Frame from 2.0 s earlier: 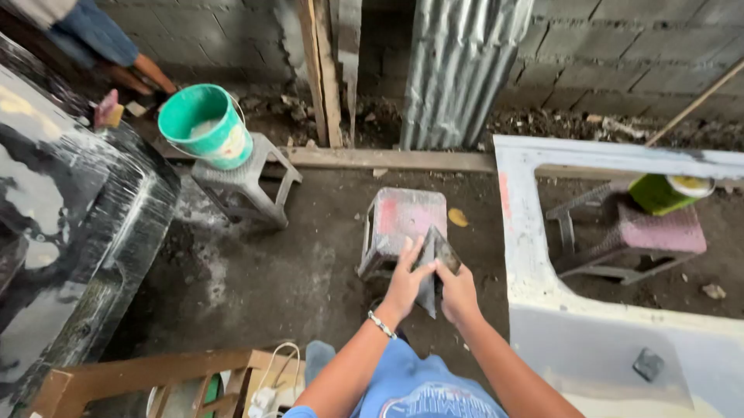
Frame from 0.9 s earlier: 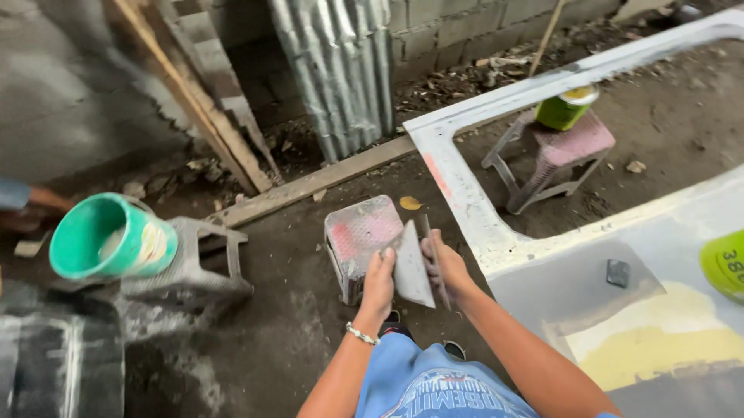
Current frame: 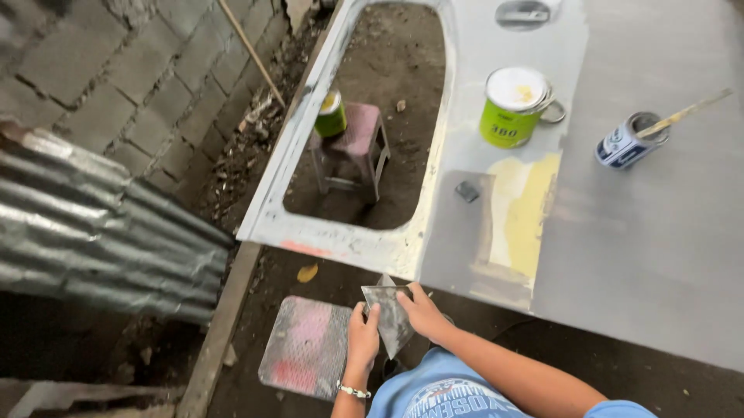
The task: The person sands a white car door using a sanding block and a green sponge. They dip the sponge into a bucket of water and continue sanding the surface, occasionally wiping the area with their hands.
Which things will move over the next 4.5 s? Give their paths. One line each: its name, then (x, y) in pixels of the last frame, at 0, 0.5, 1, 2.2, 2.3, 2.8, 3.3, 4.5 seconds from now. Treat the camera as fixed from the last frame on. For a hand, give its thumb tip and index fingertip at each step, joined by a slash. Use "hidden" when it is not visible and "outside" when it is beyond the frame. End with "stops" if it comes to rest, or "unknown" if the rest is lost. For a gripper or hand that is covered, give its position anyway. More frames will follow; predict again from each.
light grey metal putty scraper: (385, 282) (432, 253) (475, 247) (549, 295) (551, 303) hidden hidden hidden
dark stained metal putty scraper: (389, 316) (441, 285) (497, 254) (519, 292) (517, 299) (516, 302) (496, 275) (399, 366)
small dark grey sandpaper piece: (467, 192) (467, 192) (467, 192) (522, 265) (523, 269) (523, 268) (484, 253) (374, 369)
left hand: (376, 305)/(376, 305) (428, 275)/(423, 278) (481, 223)/(477, 217) (527, 279)/(514, 275) (528, 286)/(517, 277) (527, 289)/(524, 273) (495, 274)/(483, 243) (384, 349)/(361, 356)
right hand: (399, 293)/(401, 293) (451, 274)/(444, 269) (509, 253)/(501, 253) (528, 295)/(521, 301) (528, 301)/(522, 308) (521, 301)/(524, 300) (499, 281)/(496, 277) (409, 360)/(395, 356)

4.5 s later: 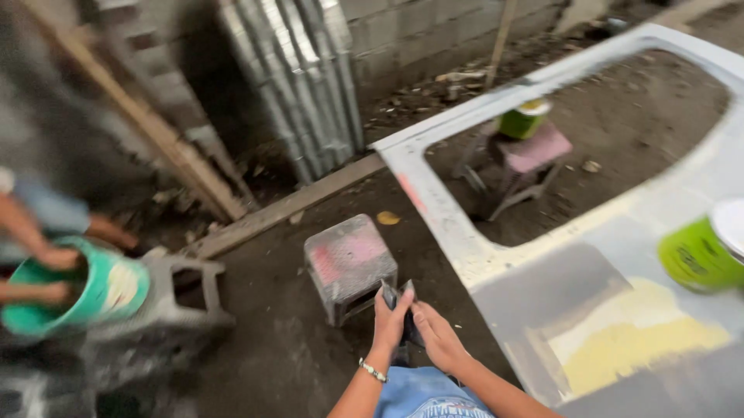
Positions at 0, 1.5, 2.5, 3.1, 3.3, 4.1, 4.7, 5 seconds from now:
light grey metal putty scraper: hidden (394, 322) (244, 290) (190, 255) (172, 270) (78, 347) (122, 312) (142, 296)
dark stained metal putty scraper: (406, 313) (390, 334) (243, 316) (193, 279) (180, 292) (85, 367) (66, 325) (145, 320)
small dark grey sandpaper piece: (389, 297) hidden hidden (171, 294) (154, 305) (46, 382) (29, 340) (111, 321)
red sandpaper sheet with tan printed back: hidden outside outside outside outside outside outside (131, 242)
left hand: (408, 293)/(387, 285) (380, 346)/(362, 332) (221, 320)/(213, 313) (180, 285)/(174, 285) (162, 299)/(160, 300) (53, 376)/(56, 377) (39, 335)/(39, 336) (119, 323)/(120, 323)
right hand: (418, 315)/(410, 305) (393, 355)/(385, 353) (236, 320)/(238, 321) (192, 279)/(199, 283) (170, 291)/(179, 293) outside (12, 233)/(7, 237) (185, 230)/(185, 227)

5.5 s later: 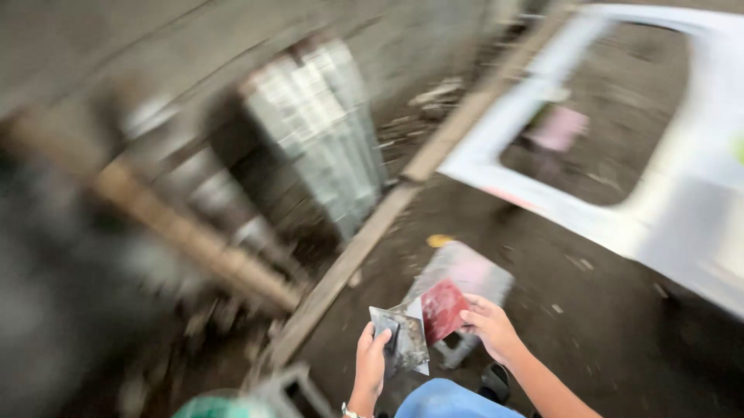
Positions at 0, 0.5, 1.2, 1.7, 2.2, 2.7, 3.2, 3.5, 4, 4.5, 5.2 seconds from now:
light grey metal putty scraper: (415, 311) (570, 334) (661, 249) (690, 230) (715, 213) (737, 198) (737, 198) (737, 198) (737, 198) hidden hidden
dark stained metal putty scraper: (402, 339) (557, 337) (665, 257) (712, 194) outside outside stops
small dark grey sandpaper piece: (386, 330) (546, 321) (662, 237) (697, 212) (729, 189) outside stops
red sandpaper sheet with tan printed back: (443, 310) (592, 323) (689, 334) (717, 265) (740, 256) outside (743, 249) outside (740, 267) outside (731, 264)
left hand: (389, 330)/(392, 321) (531, 324)/(532, 312) (642, 251)/(643, 252) (694, 201)/(702, 201) (733, 171)/(731, 168) outside/(735, 221) (699, 254)/(696, 258) (692, 248)/(688, 235) (722, 284)/(733, 265) (728, 296)/(741, 271) (706, 275)/(719, 252)
right hand: (463, 312)/(458, 298) (608, 326)/(600, 322) (721, 342)/(711, 332) (741, 281)/(730, 275) outside/(741, 269) outside outside/(743, 245) (738, 273)/outside (705, 301)/(719, 297) (702, 308)/(717, 302) (681, 341)/(693, 339)

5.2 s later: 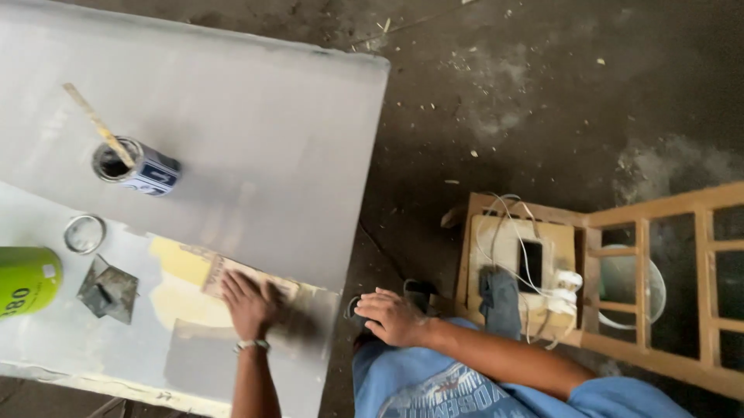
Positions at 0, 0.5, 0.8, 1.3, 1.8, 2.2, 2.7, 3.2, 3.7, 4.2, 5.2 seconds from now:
red sandpaper sheet with tan printed back: (250, 286) (257, 285) (264, 297) hidden hidden hidden hidden hidden hidden (224, 326) (224, 326)
white bucket of water: (628, 287) (628, 287) (628, 287) (628, 287) (628, 287) (628, 287) (628, 287) (607, 340) (606, 354) (597, 401) outside
left hand: (265, 280)/(229, 271) (289, 277)/(248, 273) (298, 282)/(262, 277) (458, 380)/(463, 376) (542, 405)/(537, 413) (553, 382)/(545, 375) (567, 346)/(554, 343) (535, 349)/(521, 343) (533, 360)/(523, 359) outside outside
right hand: (369, 325)/(358, 310) (387, 335)/(381, 323) (412, 359)/(407, 347) (474, 394)/(471, 384) outside (601, 412)/(587, 404) (596, 346)/(586, 341) (599, 362)/(614, 358) (614, 370)/(622, 362) (614, 381)/(613, 371) outside

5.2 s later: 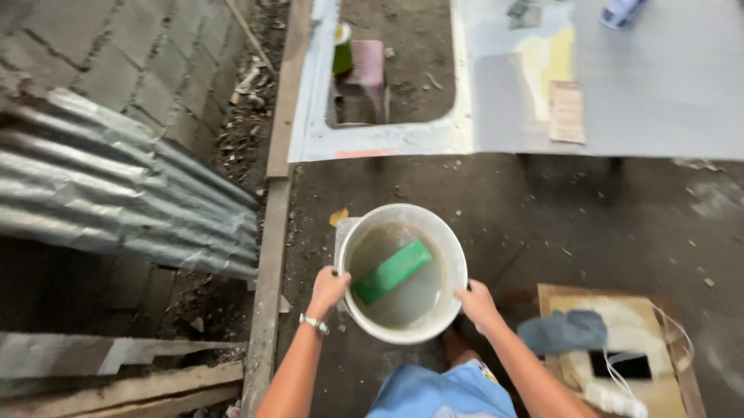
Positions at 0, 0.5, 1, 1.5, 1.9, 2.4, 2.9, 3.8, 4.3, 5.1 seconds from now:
red sandpaper sheet with tan printed back: (566, 113) (566, 113) (566, 113) (566, 113) (566, 113) (566, 113) (597, 116) (565, 135) (564, 131) (572, 71)
white bucket of water: (402, 274) (389, 246) (368, 258) stops
green sponge sanding block: (392, 273) (392, 273) (392, 273) (377, 250) (374, 241) (385, 206) (559, 118) (569, 153) (574, 150) (586, 99)
left hand: (346, 276)/(344, 277) (341, 249)/(334, 251) (365, 237)/(353, 214) (391, 243)/(388, 222) (395, 236)/(372, 227) (415, 182)/(377, 180) (580, 97)/(552, 106) (564, 101)/(561, 107) (558, 107)/(561, 109) (546, 97)/(547, 86)
right hand: (457, 290)/(453, 286) (434, 241)/(434, 244) (464, 237)/(463, 233) (480, 225)/(472, 217) (476, 183)/(466, 180) (469, 166)/(456, 161) (564, 116)/(596, 80) (567, 131)/(604, 111) (558, 131)/(589, 104) (575, 78)/(591, 58)

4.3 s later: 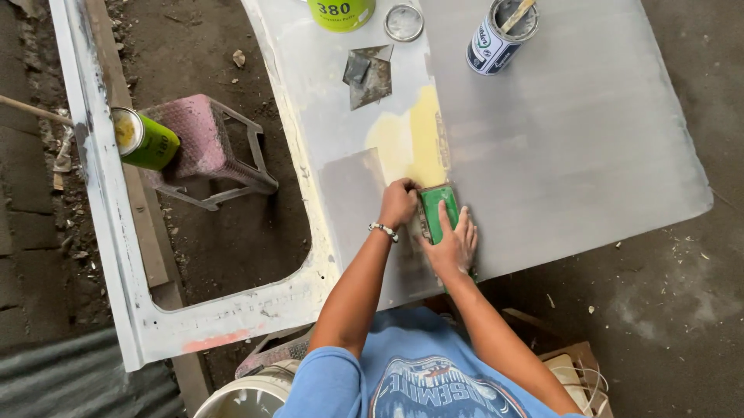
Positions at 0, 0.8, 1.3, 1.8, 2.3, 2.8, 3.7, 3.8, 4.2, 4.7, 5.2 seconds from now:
red sandpaper sheet with tan printed back: (425, 226) (414, 136) hidden hidden hidden hidden hidden hidden (403, 127) hidden hidden
green sponge sanding block: (444, 228) (436, 142) (431, 125) (435, 122) (431, 120) (428, 85) (429, 117) (427, 116) (424, 135) (425, 163) (430, 241)
left hand: (412, 191)/(416, 189) (390, 207)/(387, 191) (388, 197)/(385, 178) (390, 195)/(384, 174) (388, 197)/(377, 170) (388, 193)/(377, 166) (388, 195)/(377, 166) (388, 195)/(377, 166) stops
right hand: (417, 237)/(443, 199) (420, 149)/(432, 119) (413, 135)/(426, 106) (418, 133)/(428, 102) (413, 131)/(420, 100) (409, 100)/(417, 69) (412, 129)/(421, 100) (411, 128)/(420, 96) (407, 139)/(416, 111) (408, 162)/(419, 133) (414, 243)/(424, 214)

